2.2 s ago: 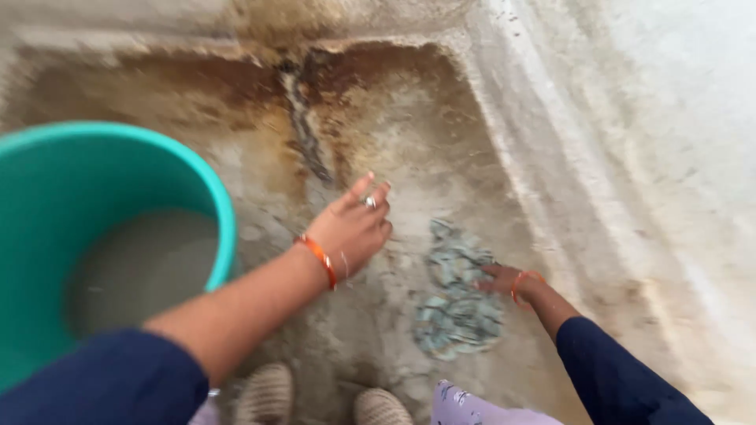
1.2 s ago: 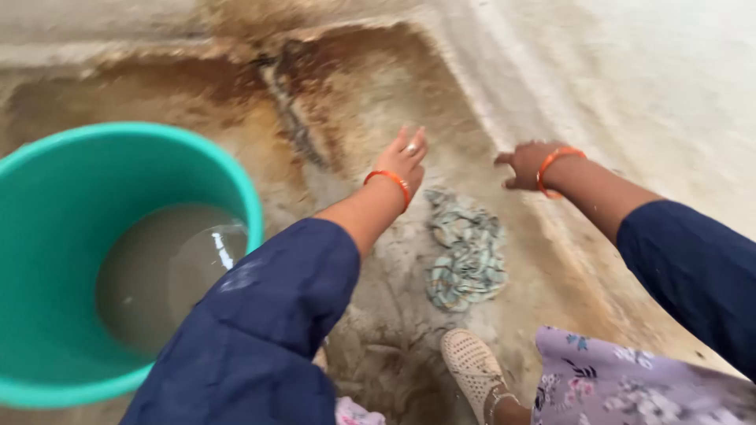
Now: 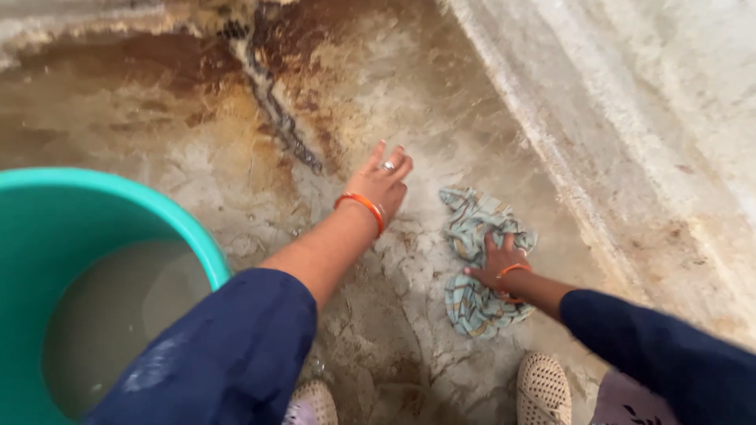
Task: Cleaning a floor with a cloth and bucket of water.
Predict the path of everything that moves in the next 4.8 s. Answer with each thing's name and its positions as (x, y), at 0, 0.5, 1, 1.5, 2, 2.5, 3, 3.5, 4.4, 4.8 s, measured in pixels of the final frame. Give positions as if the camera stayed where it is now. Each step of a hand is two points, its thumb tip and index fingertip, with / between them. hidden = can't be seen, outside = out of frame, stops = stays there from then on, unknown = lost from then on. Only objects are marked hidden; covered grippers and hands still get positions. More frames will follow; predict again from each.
grey-green patterned cloth: (484, 260) (351, 279) (591, 267) (347, 288) (568, 187) (401, 230) (470, 153) (365, 180) (441, 132) (301, 169)
left hand: (389, 203)/(393, 185) (356, 245)/(354, 240) (370, 239)/(369, 232) (373, 206)/(377, 197) (360, 209)/(361, 204) (360, 207)/(359, 207) (340, 177)/(340, 173) (325, 168)/(324, 162) (338, 162)/(336, 157) (367, 138)/(370, 132)
right hand: (469, 281)/(484, 241) (361, 317)/(347, 277) (550, 287)/(587, 273) (349, 328)/(324, 296) (538, 219)/(559, 187) (400, 289)/(391, 273) (472, 190)/(481, 166) (361, 226)/(355, 217) (419, 180)/(420, 163) (341, 182)/(338, 175)

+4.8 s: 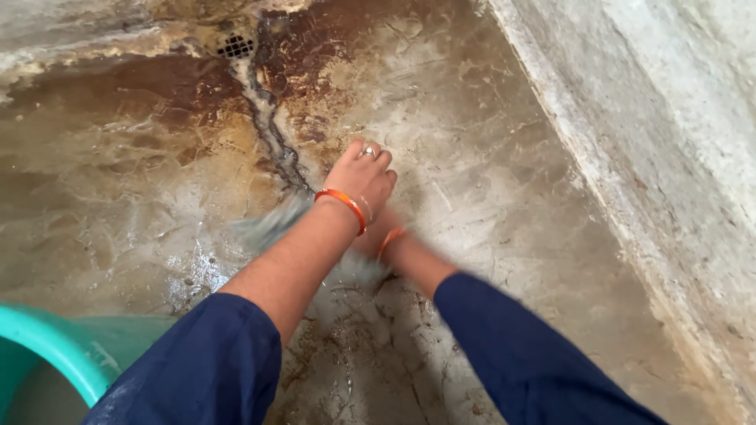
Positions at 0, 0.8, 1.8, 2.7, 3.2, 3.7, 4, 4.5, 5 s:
grey-green patterned cloth: (295, 230) (574, 203) (382, 332) outside (335, 391) (635, 270) (512, 259) (370, 304) (490, 211)
left hand: (375, 188)/(380, 179) (402, 215)/(400, 211) (427, 248)/(426, 238) (434, 283)/(438, 273) (416, 282)/(419, 268) (399, 272)/(406, 263) (387, 274)/(391, 269) (403, 260)/(410, 250) (366, 257)/(403, 233)
right hand: (348, 230)/(345, 219) (589, 247)/(589, 203) (386, 384)/(373, 347) outside outside/(341, 397) (612, 296)/(648, 264) (484, 311)/(488, 273) (403, 297)/(402, 287) (468, 253)/(471, 234)

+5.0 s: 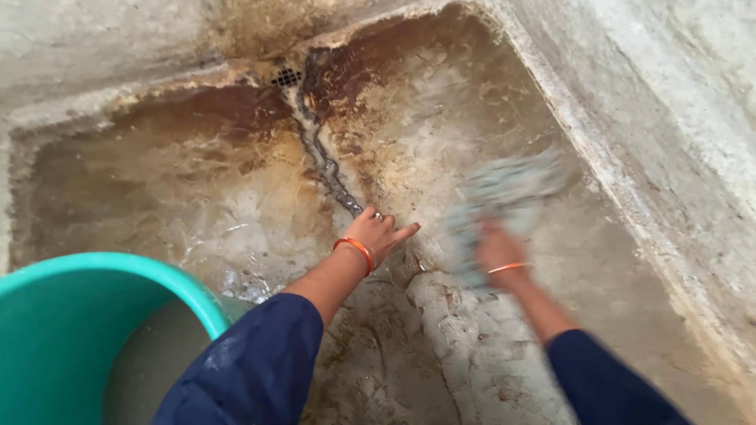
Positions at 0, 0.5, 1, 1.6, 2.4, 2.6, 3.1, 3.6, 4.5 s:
grey-green patterned cloth: (499, 207) (342, 276) (505, 149) (415, 138) (438, 237) outside (551, 360) outside outside
left hand: (383, 242)/(417, 222) (342, 224)/(344, 220) (340, 182)/(341, 176) (361, 181)/(361, 178) (387, 281)/(385, 285) (407, 342)/(402, 345) outside (351, 373)/(351, 365) (370, 354)/(374, 338)
right hand: (478, 245)/(481, 229) (379, 260)/(381, 258) (499, 179)/(494, 153) (445, 142)/(449, 143) (430, 287)/(433, 280) (351, 421)/(344, 406) (550, 401)/(557, 360) outside outside

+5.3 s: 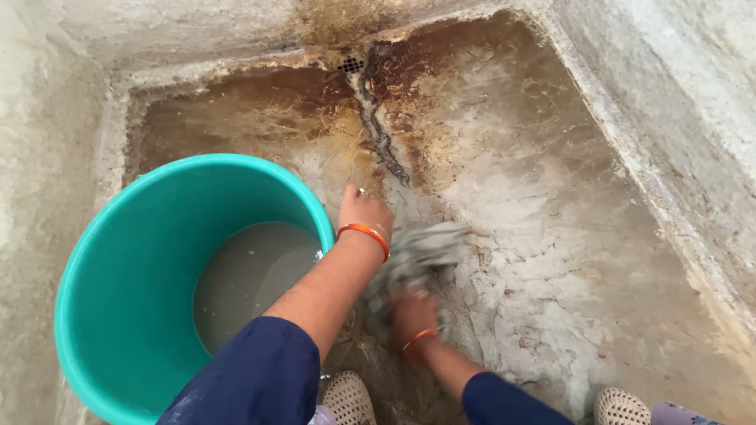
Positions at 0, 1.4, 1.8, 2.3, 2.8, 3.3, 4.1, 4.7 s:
grey-green patterned cloth: (411, 269) (410, 220) (212, 184) (227, 235) (240, 250) (279, 266) (265, 258) (267, 268)
left hand: (376, 225)/(374, 220) (159, 272)/(156, 261) (197, 254)/(195, 225) (219, 277)/(224, 258) (224, 320)/(230, 300) (243, 314)/(251, 298) (251, 296)/(251, 283) (249, 284)/(248, 278)
right hand: (402, 322)/(396, 292) (422, 224)/(454, 190) (218, 226)/(213, 113) (215, 228)/(190, 190) (268, 289)/(229, 264) (327, 292)/(314, 277) (306, 295)/(300, 286) (292, 306)/(287, 281)

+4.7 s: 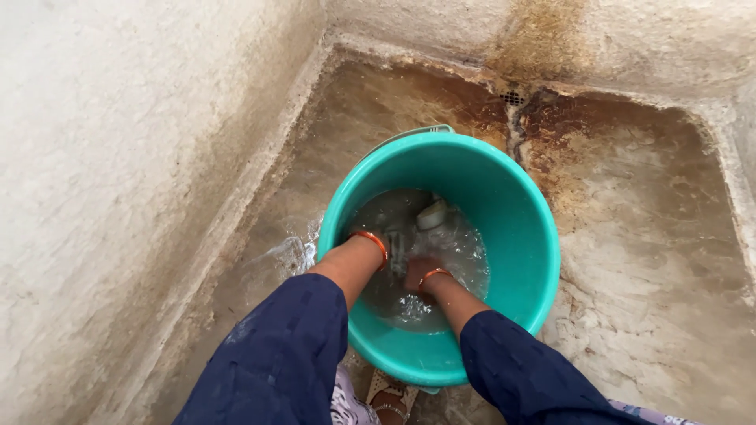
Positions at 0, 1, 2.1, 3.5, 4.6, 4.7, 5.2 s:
grey-green patterned cloth: (411, 238) (420, 207) (395, 191) (408, 174) (375, 191) (377, 188) (384, 190)
left hand: (405, 244)/(397, 238) (399, 178)/(410, 208) (371, 156)/(381, 158) (382, 149)/(414, 158) (372, 163)/(358, 166) (379, 166)/(366, 166) (392, 165)/(387, 165)
right hand: (409, 280)/(411, 257) (426, 188)/(424, 175) (415, 167)/(424, 171) (422, 150)/(423, 156) (364, 222)/(387, 180) (361, 218)/(379, 192) (374, 228)/(372, 221)

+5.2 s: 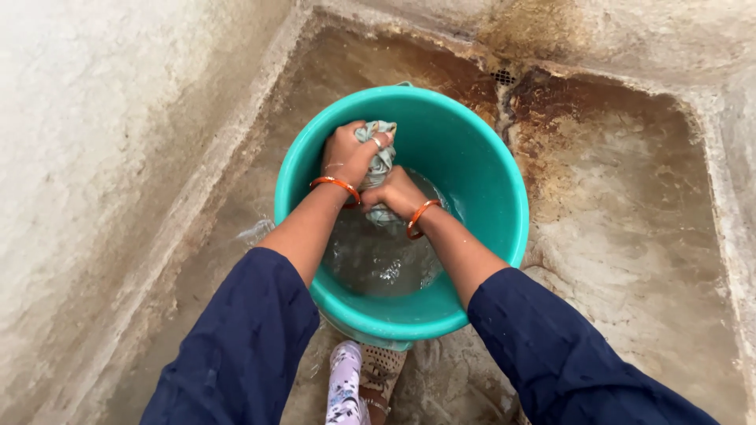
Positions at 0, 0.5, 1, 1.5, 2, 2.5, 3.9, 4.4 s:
grey-green patterned cloth: (378, 163) (383, 164) (375, 171) (365, 176) (361, 159) (371, 164) (381, 176) (371, 180)
teal plastic bucket: (402, 213) (402, 213) (402, 213) (402, 213) (402, 213) (402, 213) (402, 213) (422, 198)
left hand: (388, 136)/(382, 136) (385, 131)/(395, 128) (376, 141)/(382, 129) (368, 135)/(371, 141) (356, 133)/(365, 141) (372, 138)/(359, 132) (377, 135)/(376, 132) (353, 145)/(333, 98)
right hand: (367, 203)/(365, 197) (385, 198)/(380, 190) (377, 200)/(367, 195) (367, 206)/(371, 151) (384, 186)/(361, 154) (369, 203)/(374, 183) (414, 221)/(416, 175) (492, 191)/(506, 140)

